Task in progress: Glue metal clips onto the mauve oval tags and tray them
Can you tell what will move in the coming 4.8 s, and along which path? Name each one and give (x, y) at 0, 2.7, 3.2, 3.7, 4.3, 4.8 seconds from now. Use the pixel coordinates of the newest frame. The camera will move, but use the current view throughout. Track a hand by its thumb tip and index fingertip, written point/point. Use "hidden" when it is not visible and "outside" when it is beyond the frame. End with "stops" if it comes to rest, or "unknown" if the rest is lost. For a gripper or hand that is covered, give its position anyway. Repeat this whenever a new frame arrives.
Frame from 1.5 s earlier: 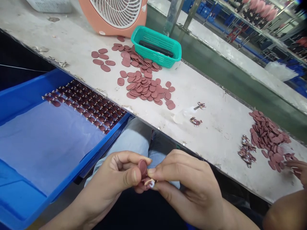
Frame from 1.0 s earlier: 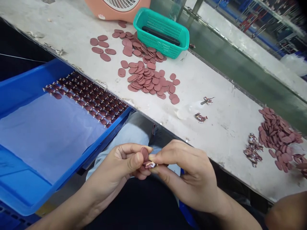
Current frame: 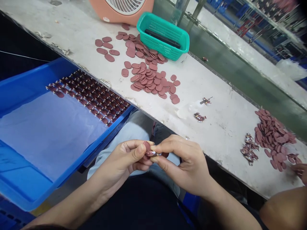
mauve oval tag: (146, 147) hidden (66, 94) stops
mauve oval tag: (125, 73) (125, 73) (123, 70) (124, 66) (141, 128) (136, 127)
small metal clip: (205, 59) (205, 59) (206, 93) (207, 106) stops
translucent glue bottle: (188, 110) (188, 110) (188, 110) (188, 110) (188, 110) (186, 119)
right hand: (153, 157)/(151, 152) (253, 69)/(260, 67) unknown

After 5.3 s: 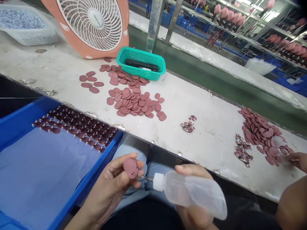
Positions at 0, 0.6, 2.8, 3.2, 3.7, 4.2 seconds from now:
mauve oval tag: (131, 167) (132, 169) (114, 158) (124, 157) (141, 173) (140, 174)
small metal clip: hidden hidden hidden (199, 126) (155, 172) (148, 176)
translucent glue bottle: (192, 192) (182, 191) (165, 130) stops
left hand: (133, 170)/(134, 156) (134, 170)/(134, 157) (122, 159)/(119, 147) (136, 158)/(133, 148) (146, 173)/(151, 166) (143, 174)/(148, 169)
right hand: (204, 217)/(180, 170) (182, 211)/(170, 169) (185, 129)/(186, 124) (194, 125)/(191, 124) (158, 177)/(152, 171) (150, 181)/(145, 175)

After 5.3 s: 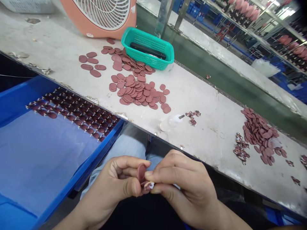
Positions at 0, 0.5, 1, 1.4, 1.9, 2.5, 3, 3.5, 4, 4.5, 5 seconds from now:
mauve oval tag: (141, 173) (140, 166) (138, 163) (137, 163) (136, 181) (135, 194) (134, 178) (135, 187) (137, 168) (134, 145) (38, 130)
small metal clip: (149, 186) (144, 173) (142, 165) (141, 169) (139, 201) (136, 217) (141, 193) (142, 207) (140, 170) (125, 154) (54, 126)
left hand: (146, 182)/(146, 165) (142, 170)/(146, 160) (136, 164)/(146, 158) (136, 165)/(143, 158) (137, 194)/(142, 172) (138, 214)/(140, 181) (134, 194)/(139, 169) (136, 203)/(139, 173) (135, 166)/(149, 165) (127, 160)/(122, 156) (61, 124)/(59, 127)
right hand: (153, 187)/(143, 181) (150, 174)/(143, 171) (147, 175)/(142, 160) (144, 172)/(143, 171) (148, 204)/(143, 196) (144, 227)/(139, 207) (143, 201)/(140, 180) (161, 208)/(154, 182) (143, 179)/(140, 165) (134, 158)/(131, 151) (126, 161)/(119, 158)

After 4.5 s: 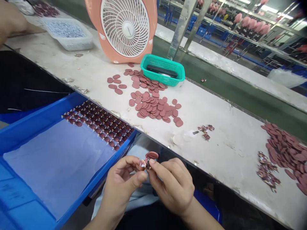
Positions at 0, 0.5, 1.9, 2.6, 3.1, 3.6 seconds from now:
mauve oval tag: (152, 156) (74, 136) hidden (88, 124) stops
small metal clip: (144, 164) (83, 133) hidden hidden hidden hidden
mauve oval tag: (132, 103) (132, 103) (132, 109) (155, 165) (141, 163) (149, 169)
translucent glue bottle: (183, 137) (183, 137) (190, 144) (179, 161) (183, 166) (204, 202)
left hand: (146, 170)/(140, 165) (89, 132)/(86, 134) (133, 107)/(132, 108) (158, 170)/(156, 164) (137, 168)/(143, 158) (148, 173)/(150, 162)
right hand: (152, 169)/(150, 162) (144, 171)/(139, 168) (178, 143)/(182, 135) (160, 166)/(168, 156) (178, 170)/(182, 155) (185, 198)/(183, 178)

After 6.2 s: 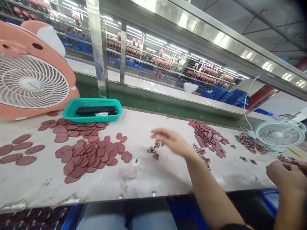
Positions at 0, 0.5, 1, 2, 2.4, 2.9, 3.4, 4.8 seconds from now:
small metal clip: (159, 109) (163, 111) (159, 123) hidden hidden hidden hidden hidden
right hand: (150, 140)/(148, 133) (160, 107)/(162, 106) (157, 122)/(155, 121) outside outside outside outside outside

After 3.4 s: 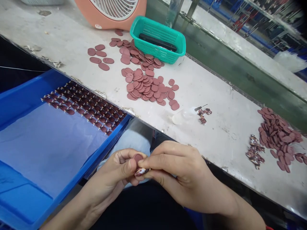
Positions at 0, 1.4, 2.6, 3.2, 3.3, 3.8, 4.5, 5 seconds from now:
mauve oval tag: (139, 160) (127, 153) (56, 116) (65, 114) (71, 114) stops
small metal clip: (141, 171) (125, 168) (63, 113) (71, 112) hidden hidden hidden hidden
mauve oval tag: (131, 96) (131, 96) (131, 96) (131, 96) (131, 96) (132, 109) (136, 163) (122, 148)
translucent glue bottle: (184, 116) (184, 116) (184, 116) (184, 116) (184, 116) (190, 119) (155, 155) (185, 156)
left hand: (138, 159)/(142, 165) (120, 151)/(135, 157) (66, 113)/(64, 115) (71, 111)/(65, 112) (67, 102)/(59, 100) (128, 119)/(132, 111) (133, 177)/(140, 158) (114, 153)/(125, 141)
right hand: (148, 173)/(138, 169) (133, 168)/(126, 158) (141, 144)/(134, 140) (158, 138)/(153, 133) (174, 132)/(184, 122) (184, 123)/(186, 115) (138, 166)/(146, 150) (182, 162)/(182, 144)

